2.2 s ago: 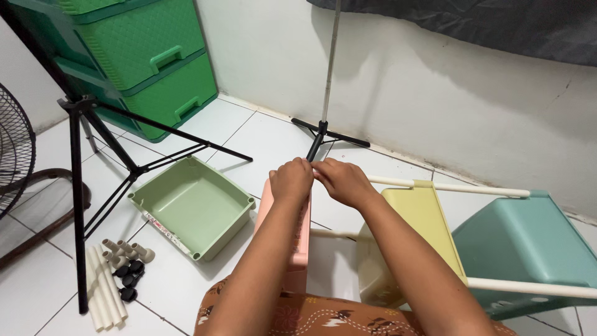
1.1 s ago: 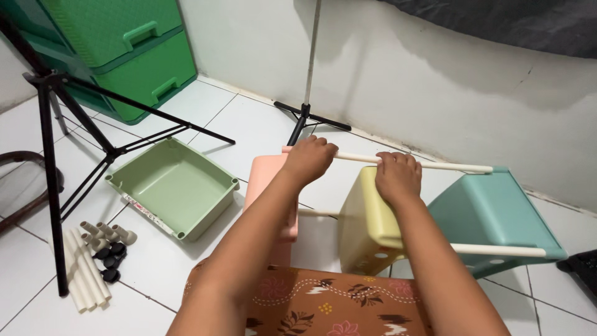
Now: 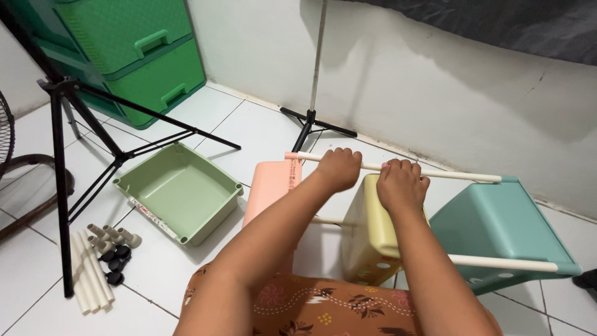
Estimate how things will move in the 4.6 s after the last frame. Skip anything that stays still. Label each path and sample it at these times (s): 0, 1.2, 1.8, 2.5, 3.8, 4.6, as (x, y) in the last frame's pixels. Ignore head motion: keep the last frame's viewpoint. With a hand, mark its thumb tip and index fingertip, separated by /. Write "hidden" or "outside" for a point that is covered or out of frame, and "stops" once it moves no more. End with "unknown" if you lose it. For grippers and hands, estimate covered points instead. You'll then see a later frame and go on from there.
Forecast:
left hand: (354, 166)/(350, 161) (352, 171)/(355, 163) (362, 172)/(354, 167) (364, 170)/(359, 161) (375, 168)/(359, 170) (357, 172)/(361, 166)

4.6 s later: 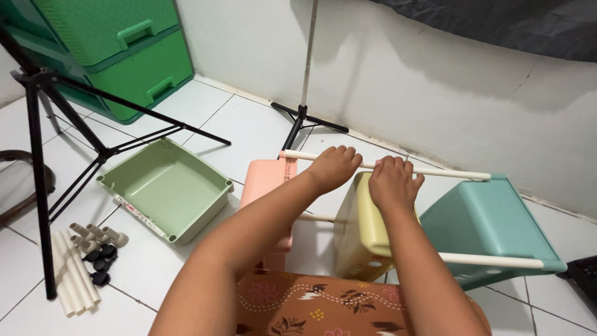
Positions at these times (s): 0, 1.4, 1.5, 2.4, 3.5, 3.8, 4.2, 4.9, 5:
white plastic rod: (334, 161) (331, 133) (333, 130) (125, 154) (90, 256) (85, 258) (92, 262) stops
left hand: (348, 168)/(352, 162) (346, 151)/(352, 150) (347, 150)/(353, 149) (135, 194)/(130, 169) (120, 273)/(104, 259) (119, 272)/(102, 261) (140, 236)/(135, 222) (302, 157)/(302, 145) (300, 160)/(298, 153)
right hand: (380, 163)/(383, 165) (362, 165)/(362, 158) (362, 164)/(363, 155) (154, 201)/(152, 185) (133, 275)/(124, 263) (133, 270)/(126, 258) (150, 231)/(139, 218) (339, 159)/(339, 145) (355, 163)/(358, 149)

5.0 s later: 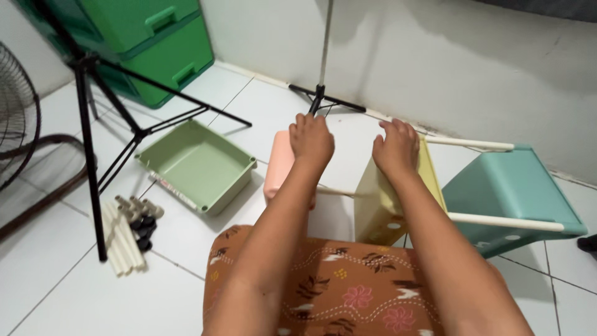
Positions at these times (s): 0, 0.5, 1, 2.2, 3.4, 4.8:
three-tier pastel basket rack: (399, 191) (396, 190) (393, 185) (390, 174) (381, 184) (392, 150)
left hand: (322, 135)/(321, 128) (317, 135)/(315, 121) (316, 132)/(316, 123) (315, 138)/(311, 127) (315, 158)/(309, 150) (316, 183)/(318, 183)
right hand: (378, 136)/(381, 123) (380, 140)/(390, 133) (380, 141)/(404, 135) (379, 171)/(432, 132) (384, 171)/(407, 174) (384, 179)/(412, 175)

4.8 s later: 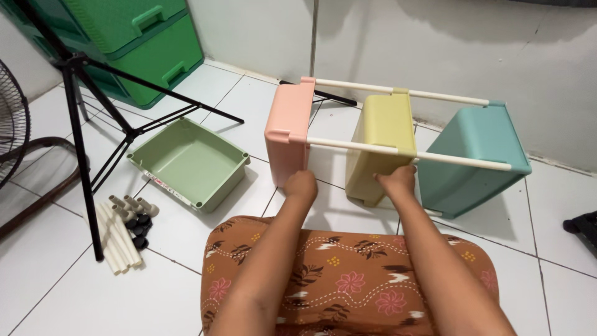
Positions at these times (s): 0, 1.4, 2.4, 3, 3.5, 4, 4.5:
three-tier pastel basket rack: (382, 147) (377, 158) stops
white plastic rod: (354, 86) (344, 163) (359, 159) (358, 163) stops
left hand: (307, 182)/(310, 182) (382, 178)/(378, 159) (386, 178)/(372, 153) (384, 175)/(353, 177) (385, 174)/(355, 165) (391, 180)/(359, 158) (383, 179)/(363, 154)
right hand: (374, 176)/(402, 170) (374, 185)/(370, 145) (376, 182)/(370, 146) (374, 180)/(370, 146) (375, 180)/(372, 147) stops

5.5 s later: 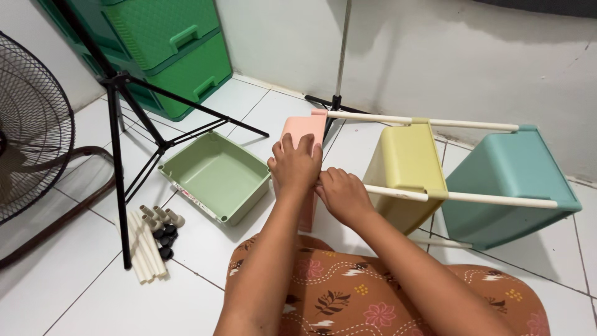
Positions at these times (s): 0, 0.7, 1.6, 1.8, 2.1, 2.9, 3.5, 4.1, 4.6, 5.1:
white plastic rod: (373, 189) (375, 190) (376, 191) (376, 192) (377, 192) (385, 188) (368, 169) (334, 164) (256, 169) (160, 196)
left hand: (317, 147)/(310, 137) (318, 149)/(311, 137) (316, 149)/(308, 137) (316, 149)/(308, 137) (316, 149)/(309, 137) (316, 150)/(308, 137) (307, 149)/(307, 139) (289, 165)/(301, 145) (259, 170)/(262, 158) (169, 206)/(192, 201)
right hand: (317, 190)/(323, 183) (318, 189)/(323, 183) (316, 190)/(321, 184) (316, 191)/(321, 183) (315, 190)/(319, 183) (318, 193)/(330, 184) (313, 200)/(326, 189) (306, 211)/(313, 198) (249, 229)/(251, 211) (180, 242)/(166, 213)

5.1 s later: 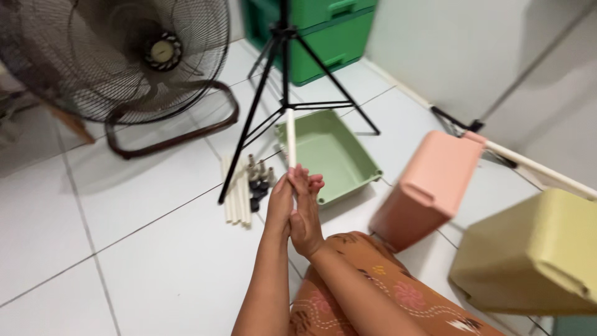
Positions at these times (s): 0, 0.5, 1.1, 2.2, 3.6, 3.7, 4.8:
three-tier pastel basket rack: (536, 257) (536, 257) (536, 257) (536, 257) (507, 259) stops
white plastic rod: (292, 159) (249, 181) (238, 183) (250, 191) stops
white plastic rod: (532, 165) (532, 165) (532, 165) (532, 165) (507, 174) stops
left hand: (288, 170)/(306, 172) (257, 202)/(246, 193) (239, 200)/(234, 187) (471, 192)/(475, 165) (564, 193)/(536, 185) (567, 191)/(535, 185) (560, 189)/(539, 190)
right hand: (292, 210)/(291, 177) (279, 213)/(276, 183) (278, 212)/(277, 185) (517, 212)/(550, 187) (558, 210)/(591, 197) (556, 211)/(589, 198) (563, 216)/(596, 200)

